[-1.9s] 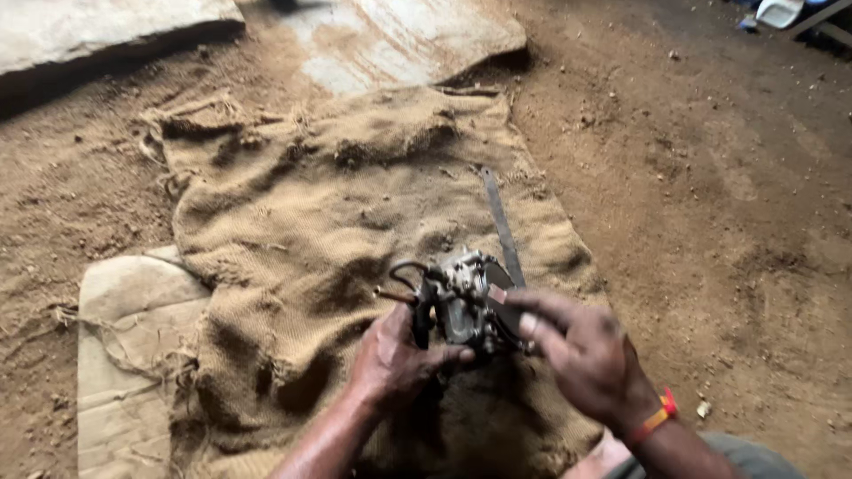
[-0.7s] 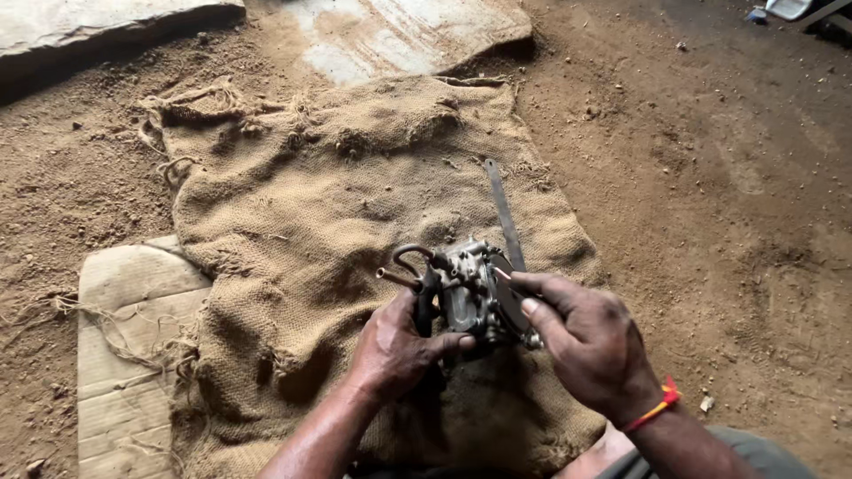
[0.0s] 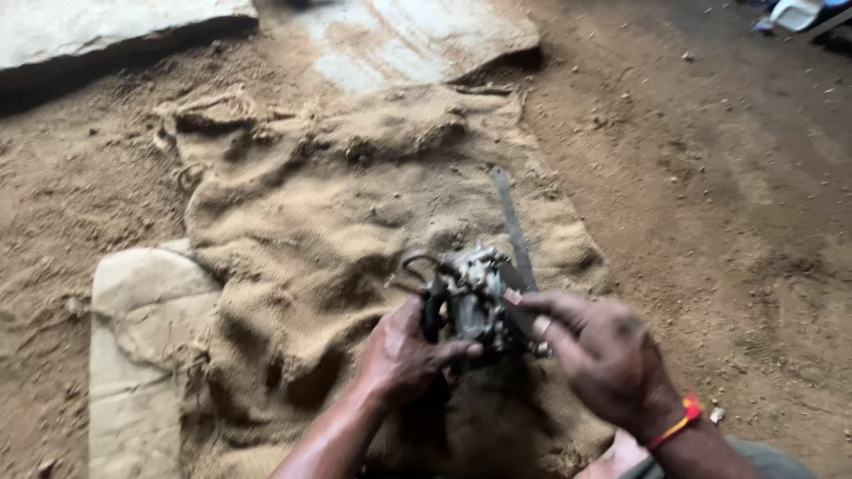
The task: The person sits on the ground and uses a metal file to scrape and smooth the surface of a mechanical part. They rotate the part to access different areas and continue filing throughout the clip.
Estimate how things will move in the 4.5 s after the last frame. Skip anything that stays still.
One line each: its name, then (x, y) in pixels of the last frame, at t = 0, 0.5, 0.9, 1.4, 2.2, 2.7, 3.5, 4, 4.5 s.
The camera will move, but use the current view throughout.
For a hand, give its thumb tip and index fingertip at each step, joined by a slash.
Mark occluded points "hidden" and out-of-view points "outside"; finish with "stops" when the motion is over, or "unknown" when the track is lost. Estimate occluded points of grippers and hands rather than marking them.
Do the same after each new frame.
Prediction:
grey metal engine part with black bracket: (477, 305) (472, 309) (483, 296) (504, 297) (491, 296) (495, 291) (539, 303) (537, 299) (515, 295)
small flat metal scraping file: (514, 297) (503, 323) (530, 290) (538, 280) (500, 282) (523, 298) (591, 252) (632, 250) (640, 241)
left hand: (475, 355)/(436, 314) (481, 349)/(454, 295) (476, 346)/(449, 284) (470, 334)/(472, 298) (465, 333)/(475, 305) (464, 331)/(474, 295) (536, 282)/(498, 266) (549, 241)/(505, 230) (497, 217)/(459, 254)
right hand: (536, 329)/(517, 306) (532, 341)/(513, 317) (568, 314)/(543, 299) (565, 297)/(549, 281) (518, 294)/(507, 279) (542, 312)/(537, 304) (618, 270)/(604, 260) (653, 261)/(638, 252) (664, 260)/(648, 251)

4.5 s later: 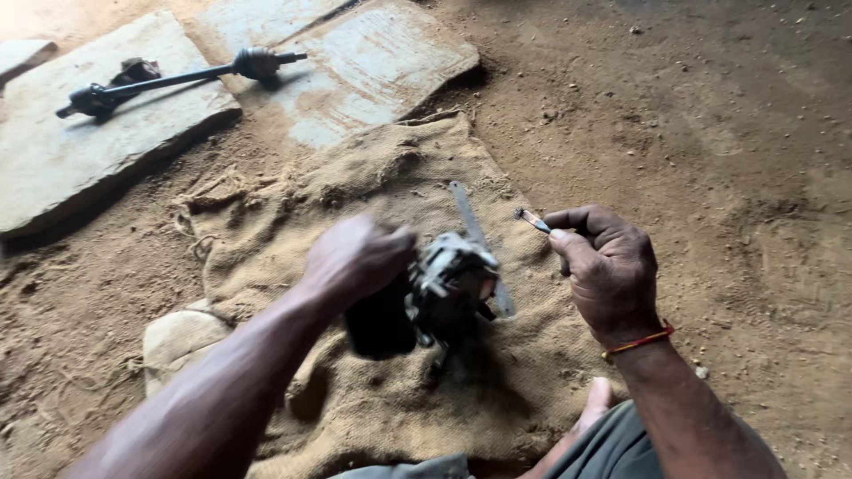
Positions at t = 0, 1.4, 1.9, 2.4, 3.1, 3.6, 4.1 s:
grey metal engine part with black bracket: (450, 290) (389, 296) (393, 299) (398, 297) (397, 298) (393, 300) (388, 295)
small flat metal scraping file: (535, 221) (392, 255) (386, 275) (376, 250) (382, 259) (374, 273) (365, 262)
left hand: (415, 229)/(398, 266) (340, 280)/(356, 303) (336, 287)/(351, 311) (344, 288)/(352, 299) (345, 283)/(355, 315) (339, 284)/(347, 298) (343, 282)/(355, 305)
right hand: (559, 232)/(546, 228) (410, 272)/(402, 257) (403, 284)/(394, 275) (397, 266)/(385, 253) (408, 280)/(397, 266) (386, 280)/(379, 267) (389, 286)/(382, 269)

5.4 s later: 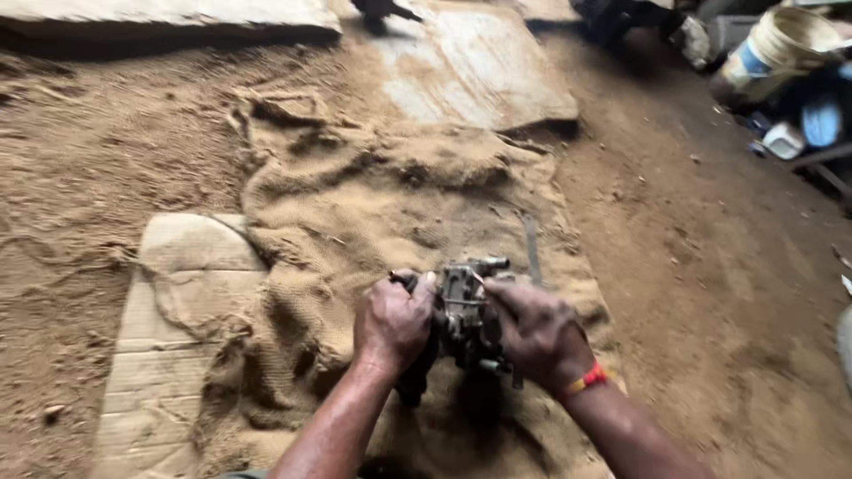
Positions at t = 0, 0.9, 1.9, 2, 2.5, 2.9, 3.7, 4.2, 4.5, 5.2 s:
grey metal engine part with black bracket: (471, 317) (481, 313) (482, 293) (484, 309) (482, 298) (486, 307) (491, 308) (515, 313) (522, 317) (503, 301)
small flat metal scraping file: (478, 279) (500, 280) (481, 302) (489, 326) (483, 305) (493, 335) (454, 398) stops
left hand: (436, 274)/(427, 304) (440, 273)/(430, 296) (446, 269)/(437, 288) (448, 271)/(432, 303) (455, 269)/(448, 278) (447, 265)/(438, 275) (452, 272)/(448, 283) (501, 304)/(494, 304) (512, 322)/(504, 318) (506, 311)/(495, 305)
right hand: (501, 302)/(498, 286) (516, 295)/(501, 290) (498, 344)/(495, 322) (497, 343)/(489, 316) (498, 342)/(491, 317) (499, 345)/(499, 321) (512, 365)/(508, 362) (518, 317)/(531, 339) (529, 329)/(535, 344) (498, 324)/(516, 332)

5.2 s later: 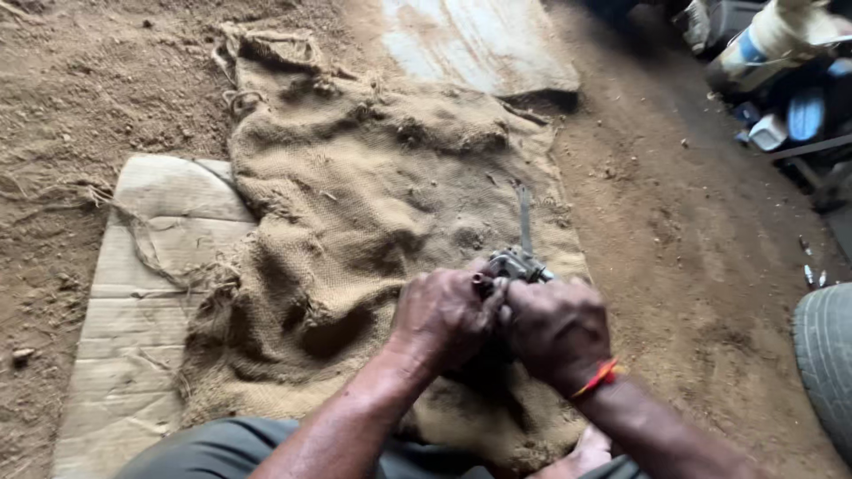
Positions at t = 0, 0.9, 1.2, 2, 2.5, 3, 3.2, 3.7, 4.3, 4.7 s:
grey metal engine part with black bracket: (511, 277) (497, 288) (487, 285) (504, 294) (504, 286) (499, 291) (503, 291) (496, 278) stops
small flat metal scraping file: (445, 371) (445, 371) (462, 351) (521, 285) (516, 286) (510, 283) (545, 266) (528, 274) (507, 283) (520, 260)
left hand: (517, 287)/(503, 281) (449, 239)/(437, 262) (445, 236)/(427, 262) (473, 254)/(462, 264) (471, 251)/(461, 262) (460, 252)/(455, 268) (467, 248)/(459, 256) (462, 245)/(455, 260) stops
right hand: (504, 300)/(521, 309) (480, 400)/(482, 372) (466, 403)/(471, 385) (539, 291)/(534, 285) (536, 286)/(535, 285) (527, 287)/(525, 281) (561, 266)/(560, 264) (536, 271)/(531, 267) (527, 284)/(522, 275) (531, 280)/(526, 272)

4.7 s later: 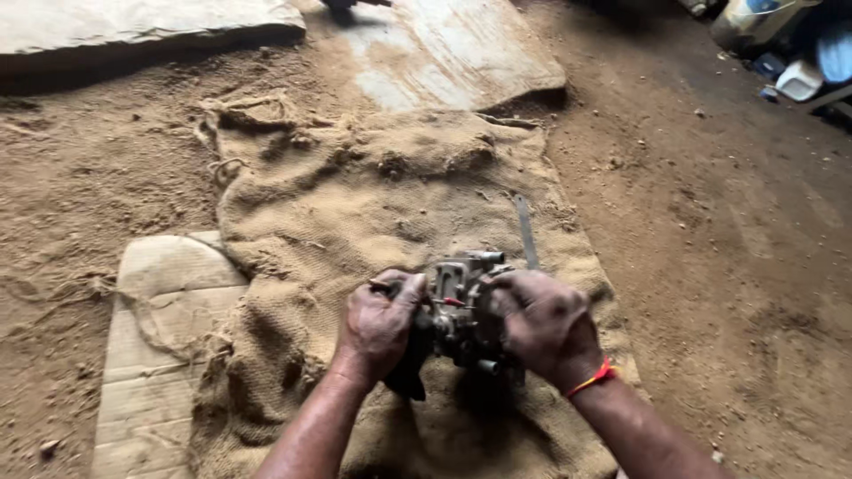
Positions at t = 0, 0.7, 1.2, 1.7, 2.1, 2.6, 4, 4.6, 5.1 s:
grey metal engine part with black bracket: (467, 309) (474, 314) (467, 311) (467, 300) (458, 299) stops
small flat metal scraping file: (487, 281) (473, 304) (480, 310) (452, 341) (479, 312) (458, 318) (457, 310) (442, 326) (443, 314)
left hand: (421, 274)/(422, 292) (424, 280)/(425, 294) (417, 269)/(417, 296) (403, 273)/(406, 307) (401, 269)/(412, 299) (405, 270)/(410, 290) (402, 270)/(407, 308) (408, 269)/(413, 305) (410, 274)/(408, 299)
right hand: (503, 300)/(498, 292) (495, 304)/(486, 305) (497, 316)/(490, 310) (459, 364)/(458, 359) (488, 325)/(482, 315) (466, 325)/(465, 314) (475, 326)/(476, 319) (450, 334)/(456, 324) (458, 323)/(458, 314)

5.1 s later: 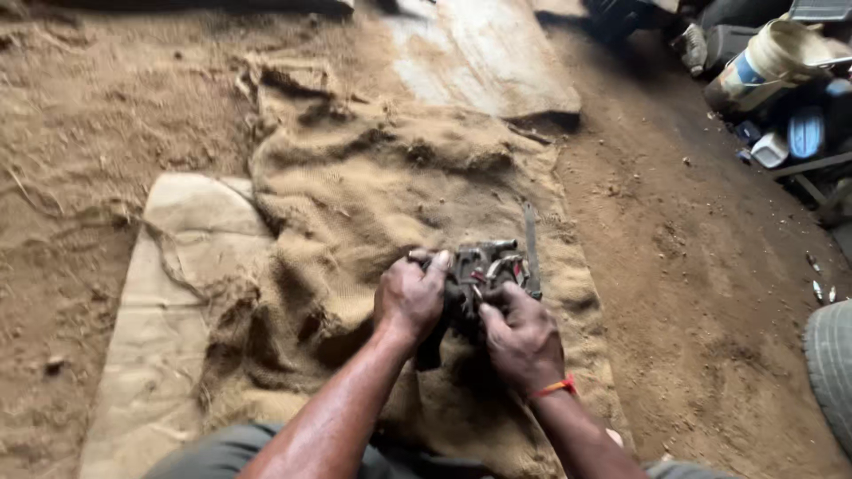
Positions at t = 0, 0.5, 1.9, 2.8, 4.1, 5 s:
grey metal engine part with black bracket: (482, 282) (487, 279) (488, 290) (497, 307) (488, 304) (482, 296)
small flat metal scraping file: (478, 295) (483, 291) (513, 266) (562, 348) hidden hidden
left hand: (448, 256)/(437, 280) (450, 253)/(436, 290) (444, 252)/(432, 292) (405, 212)/(389, 234) (440, 278)/(441, 260) (451, 297)/(454, 272)
right hand: (489, 305)/(488, 299) (496, 310)/(492, 308) (523, 279)/(516, 274) (574, 358)/(575, 353) (536, 312)/(542, 297) (531, 317)/(534, 300)

